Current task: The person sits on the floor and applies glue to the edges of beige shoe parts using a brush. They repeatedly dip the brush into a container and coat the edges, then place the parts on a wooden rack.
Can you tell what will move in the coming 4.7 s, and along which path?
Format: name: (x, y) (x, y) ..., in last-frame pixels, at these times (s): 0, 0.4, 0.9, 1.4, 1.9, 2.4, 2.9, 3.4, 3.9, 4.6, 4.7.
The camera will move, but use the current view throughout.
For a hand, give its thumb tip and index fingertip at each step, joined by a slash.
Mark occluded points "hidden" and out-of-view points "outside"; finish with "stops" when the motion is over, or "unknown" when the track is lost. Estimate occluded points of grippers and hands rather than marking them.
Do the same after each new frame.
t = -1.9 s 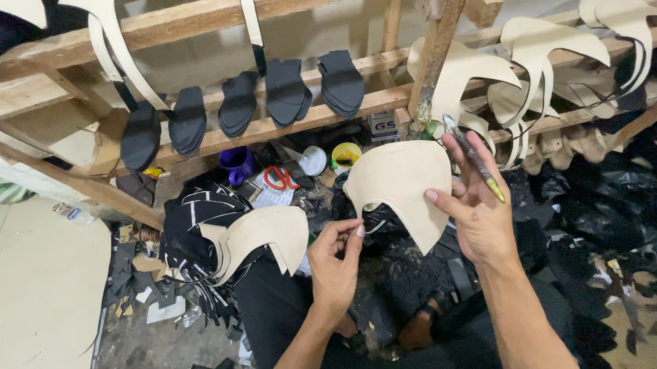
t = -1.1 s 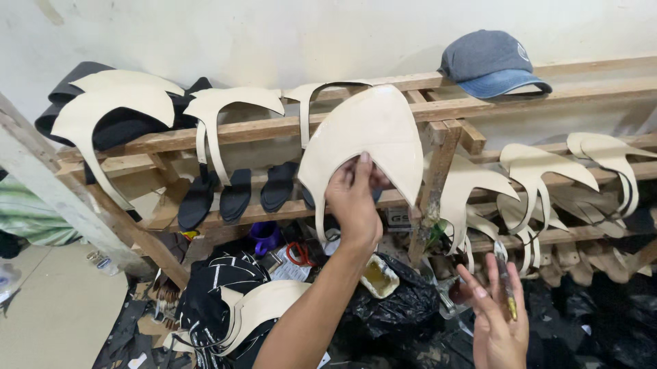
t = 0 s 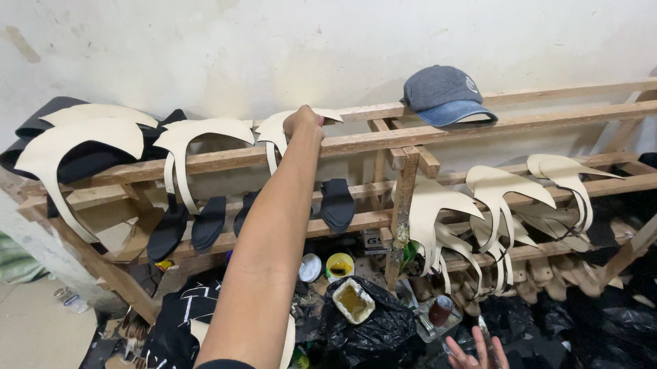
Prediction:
glue brush: (485, 336) (469, 335) (432, 357) (403, 356) (407, 353) (398, 330) (386, 297) (379, 294) (367, 302) (375, 318) (371, 318)
beige shoe upper: (287, 121) (292, 121) (287, 180) stops
beige shoe upper: (250, 330) (250, 330) (250, 330) (249, 329) (251, 317) (264, 343) (238, 330) (250, 345) (272, 363) (306, 361) (306, 363)
stack of beige shoe uppers: (203, 333) (203, 333) (203, 333) (203, 333) (203, 333) (203, 333) (203, 317) (185, 367) outside hidden hidden
left hand: (308, 102)/(310, 107) (330, 123)/(331, 118) (305, 362)/(305, 349) (255, 334)/(260, 338) (247, 337)/(244, 335) (267, 344)/(263, 331) (236, 326)/(228, 306) (245, 334)/(248, 329) (281, 363)/(286, 355) (326, 355)/(329, 341) (327, 357)/(330, 341)
right hand: (479, 335)/(493, 306) (468, 331)/(473, 302) outside/(432, 342) outside/(403, 338) (391, 363)/(400, 335) (386, 330)/(387, 316) (371, 301)/(369, 295) (368, 300)/(370, 294) (363, 311)/(367, 308) (359, 322)/(356, 315) (358, 325)/(355, 318)

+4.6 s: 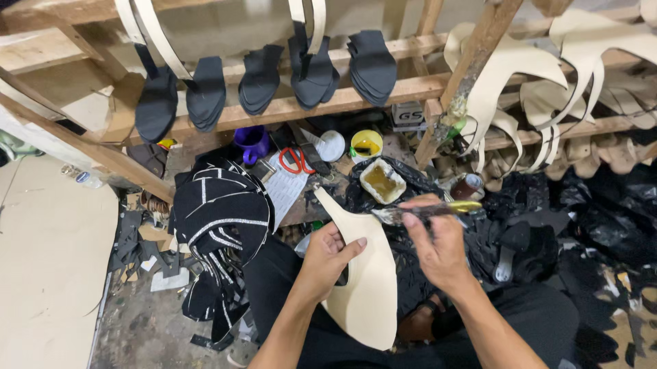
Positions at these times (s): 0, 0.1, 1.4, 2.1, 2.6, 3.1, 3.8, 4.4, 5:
glue brush: (426, 210) (420, 209) (423, 217) (480, 228) (469, 197) (460, 179) (444, 189) (420, 170) (396, 183)
beige shoe upper: (370, 275) (368, 275) (399, 264) (394, 243) (395, 277) (393, 259) (412, 246) (403, 253) (362, 242)
left hand: (364, 242)/(365, 228) (364, 243)/(367, 228) (379, 220)/(389, 211) (399, 226)/(401, 198) (403, 239)/(404, 206) (402, 241)/(409, 205) (368, 192)/(368, 167) (401, 279)/(397, 268) (355, 247)/(362, 238)
right hand: (406, 213)/(402, 206) (404, 216)/(400, 209) (404, 261)/(427, 193) (458, 222)/(463, 202) (449, 202)/(446, 197) (444, 186)/(440, 187) (414, 240)/(450, 156) (404, 204)/(421, 139) (390, 190)/(392, 184)

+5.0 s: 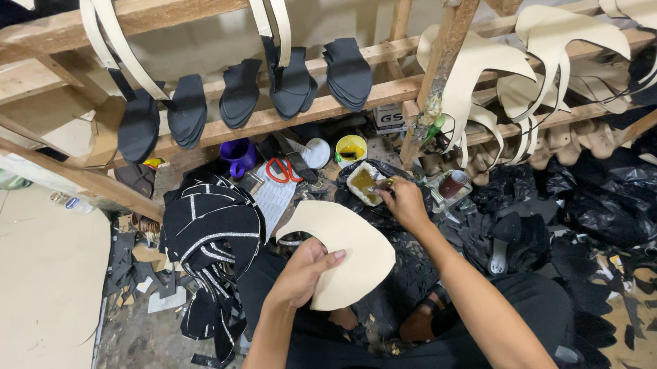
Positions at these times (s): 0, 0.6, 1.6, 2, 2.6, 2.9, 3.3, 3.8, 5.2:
glue brush: (382, 186) (420, 174) (435, 194) (457, 187) (593, 204) (626, 227) (624, 242) (629, 246) (404, 172)
beige shoe upper: (349, 246) (347, 228) (380, 246) (373, 240) (428, 172) (438, 138) (441, 141) (446, 141) (276, 259)
left hand: (344, 252)/(351, 242) (344, 236)/(350, 225) (374, 255)/(372, 225) (366, 248)/(366, 227) (426, 190)/(413, 175) (440, 144)/(425, 125) (439, 150)/(424, 134) (442, 148)/(423, 131) (284, 243)/(307, 222)
right hand: (377, 192)/(378, 186) (406, 186)/(406, 182) (419, 207)/(416, 201) (441, 199)/(437, 194) (567, 201)/(560, 190) (604, 222)/(594, 209) (605, 235)/(595, 223) (610, 238)/(601, 225) (388, 180)/(388, 178)

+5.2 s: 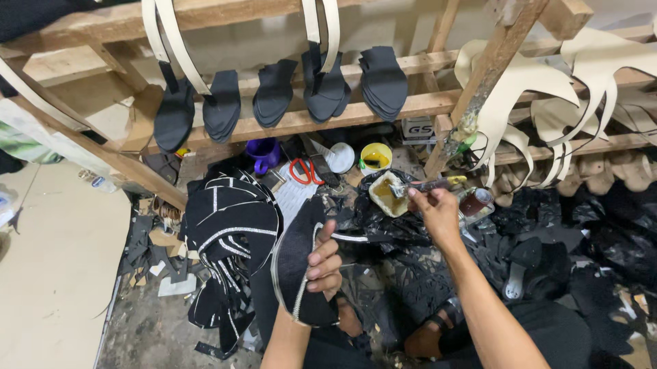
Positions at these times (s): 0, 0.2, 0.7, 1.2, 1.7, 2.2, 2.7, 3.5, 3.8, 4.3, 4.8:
glue brush: (429, 186) (415, 189) (409, 189) (468, 187) (450, 208) (459, 228) (487, 242) (416, 198) (405, 194) (450, 226) (453, 226)
beige shoe upper: (298, 261) (328, 251) (354, 242) (377, 240) (386, 244) (375, 238) (387, 233) (347, 205) (338, 204) (356, 204) (356, 209)
left hand: (307, 247)/(332, 228) (320, 246)/(334, 244) (341, 249)/(348, 239) (372, 249)/(377, 245) (381, 251)/(384, 244) (371, 244)/(374, 237) (382, 246)/(379, 227) (354, 230)/(350, 210) (347, 232)/(344, 215) (372, 230)/(371, 233) (374, 231)/(369, 243)
right hand: (411, 192)/(411, 190) (404, 198)/(408, 191) (402, 197)/(407, 193) (448, 199)/(445, 192) (435, 225)/(432, 214) (448, 242)/(446, 232) (463, 236)/(467, 227) (409, 205)/(412, 198) (400, 203)/(403, 202) (427, 227)/(430, 214) (434, 226)/(435, 215)

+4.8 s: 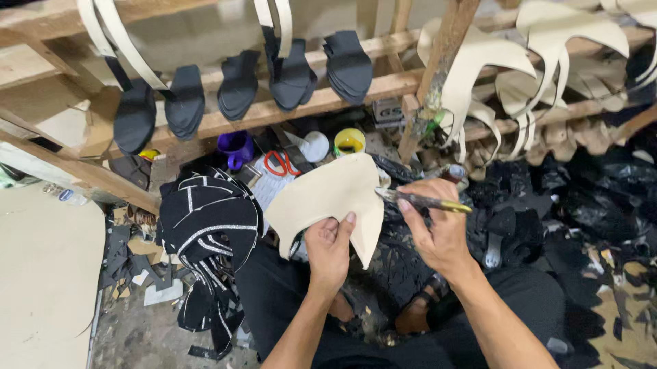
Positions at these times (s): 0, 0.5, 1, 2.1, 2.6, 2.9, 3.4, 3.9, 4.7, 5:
glue brush: (423, 201) (429, 212) (425, 211) (451, 205) (491, 206) (492, 221) (505, 226) (459, 238) (454, 252) (456, 255)
beige shoe upper: (331, 195) (332, 187) (338, 185) (350, 185) (351, 102) outside outside outside stops
blue-grey baseball cap: hidden hidden hidden hidden outside outside outside outside outside (426, 204)
left hand: (351, 215)/(347, 227) (356, 215)/(349, 206) (365, 214)/(357, 203) (373, 218)/(363, 203) (351, 138)/(368, 153) outside outside outside (547, 50)/outside (376, 230)/(372, 189)
right hand: (405, 204)/(405, 192) (408, 218)/(408, 211) (410, 218)/(406, 210) (426, 212)/(425, 204) (463, 207)/(459, 203) (466, 220)/(460, 214) (480, 226)/(476, 219) (442, 234)/(442, 229) (438, 246)/(443, 236) (441, 246)/(444, 237)

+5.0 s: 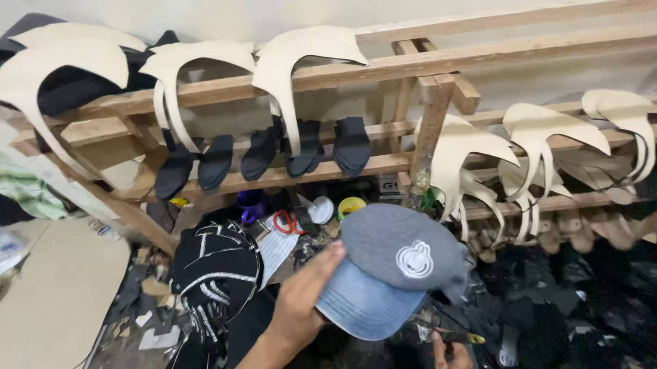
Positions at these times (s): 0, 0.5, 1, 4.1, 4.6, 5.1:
glue brush: (450, 335) (441, 328) (444, 319) hidden (372, 300) (427, 314)
stack of beige shoe uppers: hidden hidden hidden outside (257, 303) (349, 308)
blue-grey baseball cap: (390, 266) (145, 182) (176, 161) stops
left hand: (346, 286)/(342, 247) (118, 240)/(105, 205) (169, 207)/(152, 186) outside (189, 329)/(207, 311) (311, 291)/(317, 264)
right hand: (434, 323)/(438, 314) (422, 305)/(423, 305) (427, 296)/(429, 294) (434, 264)/(448, 250) (358, 308)/(379, 280) (390, 320)/(433, 293)

